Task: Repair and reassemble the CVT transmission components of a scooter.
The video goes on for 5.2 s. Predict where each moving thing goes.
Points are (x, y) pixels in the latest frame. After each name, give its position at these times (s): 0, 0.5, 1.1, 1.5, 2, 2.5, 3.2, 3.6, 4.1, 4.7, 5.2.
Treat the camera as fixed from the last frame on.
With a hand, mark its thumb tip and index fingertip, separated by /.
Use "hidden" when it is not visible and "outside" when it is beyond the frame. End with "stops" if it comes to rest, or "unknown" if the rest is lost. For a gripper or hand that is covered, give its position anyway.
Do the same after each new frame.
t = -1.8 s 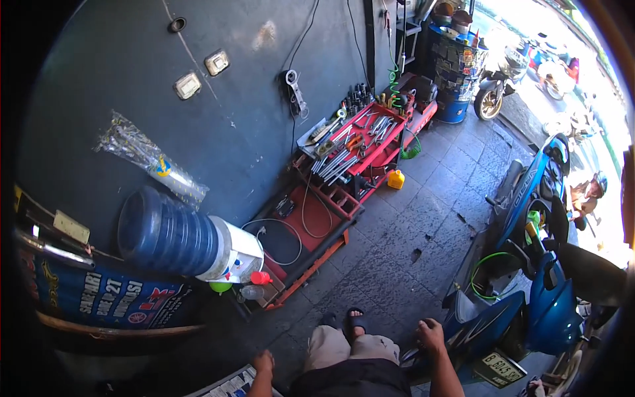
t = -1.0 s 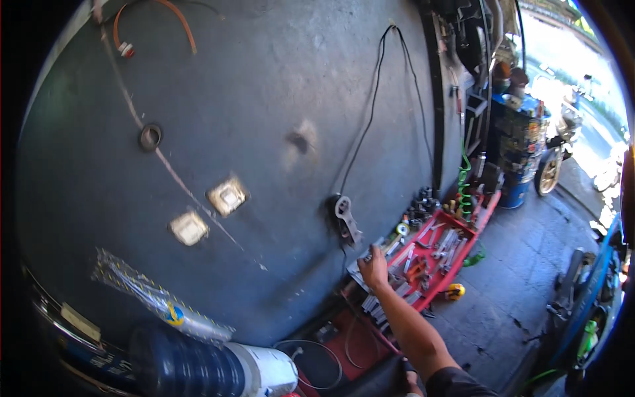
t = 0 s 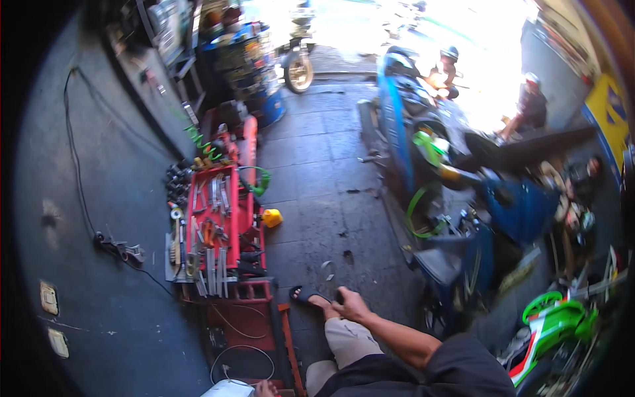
flat silver double-ended ring wrench: (339, 298) (461, 384) (534, 327) (546, 272) (545, 217) (516, 147) (448, 142) (443, 141) stops
black cut-open jerrycan tray: hidden hidden (427, 161) (427, 161) (427, 161) (427, 161) (427, 161) (423, 168) (417, 186) (422, 169) (422, 169)
left hand: (265, 379)/(269, 381) (322, 336)/(323, 338) (414, 365)/(412, 370) (474, 325)/(473, 330) (497, 248)/(497, 251) (482, 203)/(477, 204) (430, 190)/(428, 197) (424, 192)/(423, 196) (429, 205)/(429, 209) (387, 142)/(383, 144) (367, 133)/(360, 137)
right hand: (332, 302)/(339, 294) (446, 390)/(450, 387) (524, 330)/(525, 330) (540, 279)/(541, 278) (543, 224)/(543, 223) (514, 151)/(513, 150) (451, 144)/(450, 143) (446, 145)/(442, 138) (436, 150)/(433, 143) (435, 145)/(432, 136) (457, 147)/(456, 140)

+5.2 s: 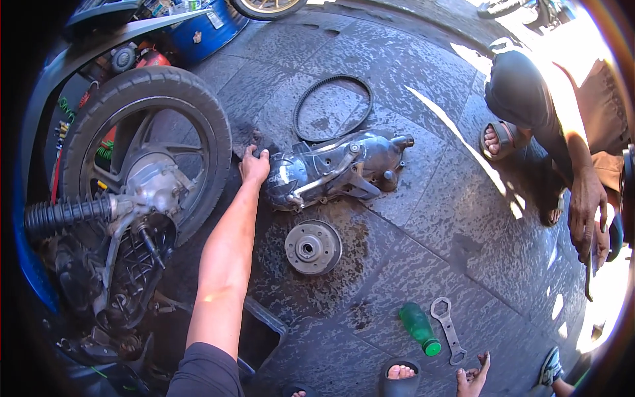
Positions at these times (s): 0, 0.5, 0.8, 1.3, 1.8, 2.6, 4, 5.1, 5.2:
flat silver double-ended ring wrench: (449, 331) (449, 331) (449, 331) (449, 331) (449, 331) (449, 331) (381, 293) (397, 274) (395, 276)
green plastic bottle: (419, 328) (419, 328) (419, 328) (446, 291) (449, 247) (252, 237) (251, 251) stops
dark oily wooden block: (246, 139) (247, 127) (285, 103) (362, 325) (359, 335) stops
round metal CVT clutch pulley: (313, 247) (313, 247) (313, 247) (313, 247) (317, 242) (357, 273) (351, 282) stops
left hand: (266, 148)/(251, 146) (269, 129)/(243, 136) (275, 156)/(271, 141) (347, 354)/(346, 328) (338, 257)/(309, 212) (378, 296)/(346, 257) (336, 282)/(324, 274) stops
right hand: (459, 372)/(486, 352) (468, 368)/(486, 354) (417, 364)/(447, 330) (424, 298)/(441, 279) (431, 252)/(446, 239) (262, 253)/(265, 227) (388, 294)/(390, 287) (407, 269)/(400, 255) (405, 270)/(400, 257)

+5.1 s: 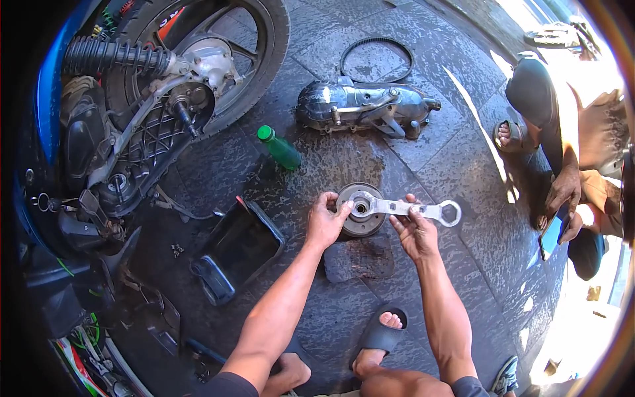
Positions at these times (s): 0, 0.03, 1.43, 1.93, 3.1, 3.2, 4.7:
flat silver double-ended ring wrench: (405, 208) (403, 210) (406, 184) (396, 189) (351, 201) (360, 200) (396, 236)
dark oily wooden block: (359, 258) (359, 258) (359, 258) (391, 260) (380, 191) stops
round metal CVT clutch pulley: (360, 209) (360, 209) (361, 206) (350, 211) (318, 239) (319, 237) (350, 267)
left hand: (347, 201)/(336, 197) (348, 202)/(336, 198) (351, 213)/(343, 196) (342, 215)/(334, 208) (328, 251)/(315, 236) (331, 253)/(313, 236) (339, 232)/(340, 246)
right hand: (414, 207)/(410, 195) (412, 209)/(408, 198) (377, 211)/(391, 204) (406, 259)/(426, 242) (321, 218)/(340, 220) (325, 220)/(340, 224) (382, 234)/(355, 245)

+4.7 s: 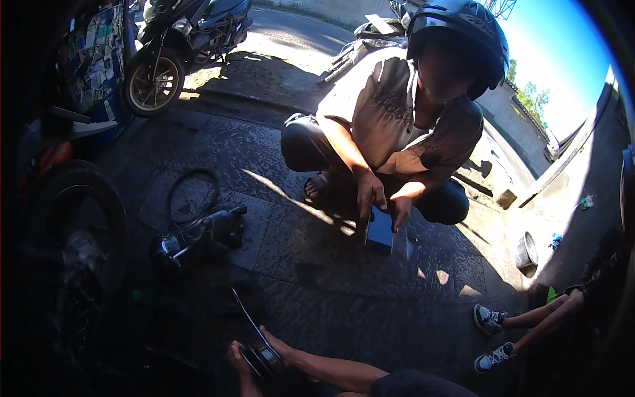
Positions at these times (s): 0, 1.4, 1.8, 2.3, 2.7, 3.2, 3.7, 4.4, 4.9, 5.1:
flat silver double-ended ring wrench: (254, 323) (258, 315) (258, 316) (246, 302) (261, 322) (257, 322) (255, 321) (258, 320) (252, 323) (253, 321)
left hand: (232, 341)/(241, 350) (255, 358)/(240, 338) (252, 353)/(241, 338) (230, 344)/(236, 334) (246, 348)/(254, 346) (272, 377)/(238, 346) (267, 375)/(242, 347) (270, 369)/(242, 345) (240, 340)/(248, 349) (241, 340)/(250, 351)
right hand: (260, 325)/(250, 343) (268, 319)/(252, 340) (268, 319)/(250, 339) (262, 310)/(239, 332) (270, 328)/(254, 346) (267, 327)/(247, 347) (266, 329)/(249, 344) (268, 328)/(253, 349) stops

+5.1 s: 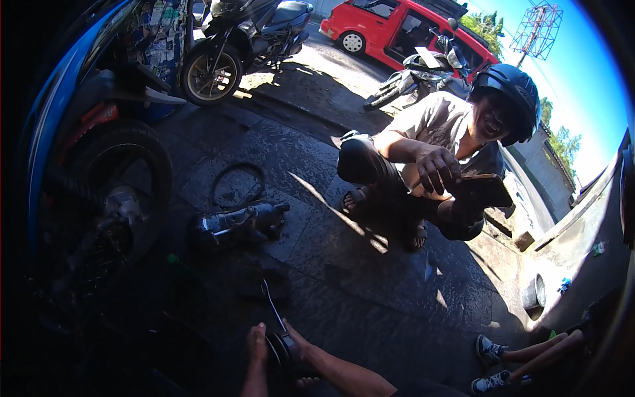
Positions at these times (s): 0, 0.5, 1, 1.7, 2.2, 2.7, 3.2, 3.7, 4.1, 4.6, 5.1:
flat silver double-ended ring wrench: (274, 309) (279, 308) (278, 306) (307, 294) (273, 290) (285, 317) (288, 306) (266, 301) (263, 313) stops
round metal CVT clutch pulley: (282, 348) (289, 348) (290, 343) (299, 345) (280, 338) (298, 359) (298, 351) (284, 338) (276, 343) stops
left hand: (260, 323)/(264, 335) (271, 336)/(266, 331) (293, 359)/(257, 329) (298, 381)/(259, 328) (267, 341)/(253, 318) (270, 334)/(279, 337) (254, 330)/(264, 323) (270, 329)/(271, 333) (201, 388)/(198, 383) unknown
right hand: (284, 318)/(270, 337) (293, 318)/(272, 336) (296, 315)/(272, 333) (297, 314)/(281, 322) (290, 302)/(264, 322) (305, 327)/(279, 348) (296, 309)/(287, 327) (273, 322)/(283, 314) (283, 308)/(293, 299) (360, 302)/(369, 295) (351, 341)/(357, 338)

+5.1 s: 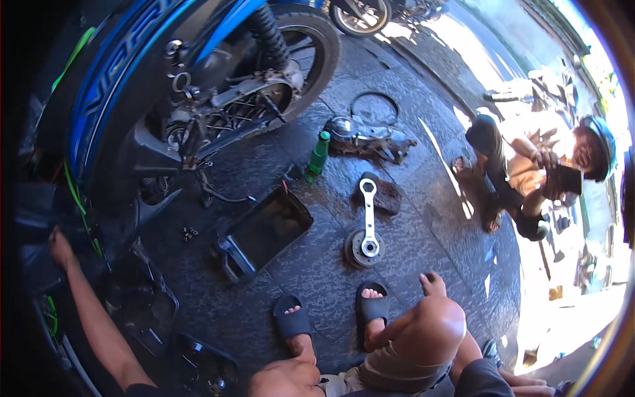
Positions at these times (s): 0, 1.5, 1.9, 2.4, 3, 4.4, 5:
left hand: (57, 228)/(56, 233) (355, 261)/(344, 266) (352, 260)/(340, 266) (340, 258)/(332, 262) (345, 252)/(342, 254) (320, 265)/(324, 265) (328, 254)/(330, 256)
right hand: (420, 275)/(423, 276) (359, 224)/(355, 216) (356, 223)/(364, 229) (356, 228)/(365, 235) stops

